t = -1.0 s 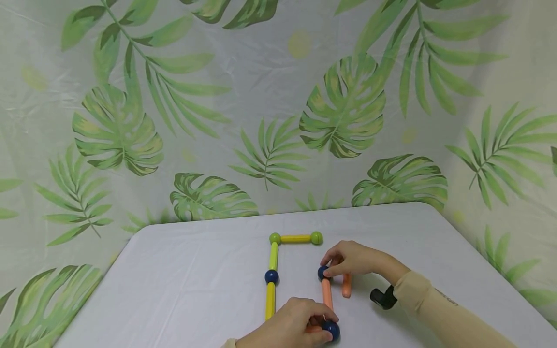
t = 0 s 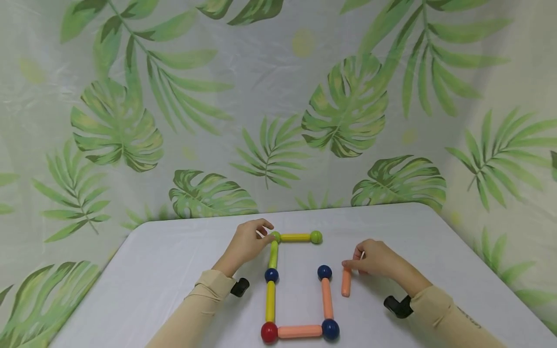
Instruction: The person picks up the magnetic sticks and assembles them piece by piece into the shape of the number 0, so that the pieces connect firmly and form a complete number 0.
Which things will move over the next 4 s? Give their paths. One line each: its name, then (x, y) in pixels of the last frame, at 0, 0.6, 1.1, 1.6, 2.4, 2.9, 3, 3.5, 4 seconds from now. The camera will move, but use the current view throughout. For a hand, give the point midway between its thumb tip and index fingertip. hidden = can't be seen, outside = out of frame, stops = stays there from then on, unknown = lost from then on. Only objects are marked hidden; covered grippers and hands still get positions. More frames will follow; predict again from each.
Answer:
peach magnetic stick: (346, 279) (348, 281) (347, 273) (332, 254) (321, 251) stops
right hand: (353, 265) (350, 268) (348, 261) (335, 245) (324, 242) stops

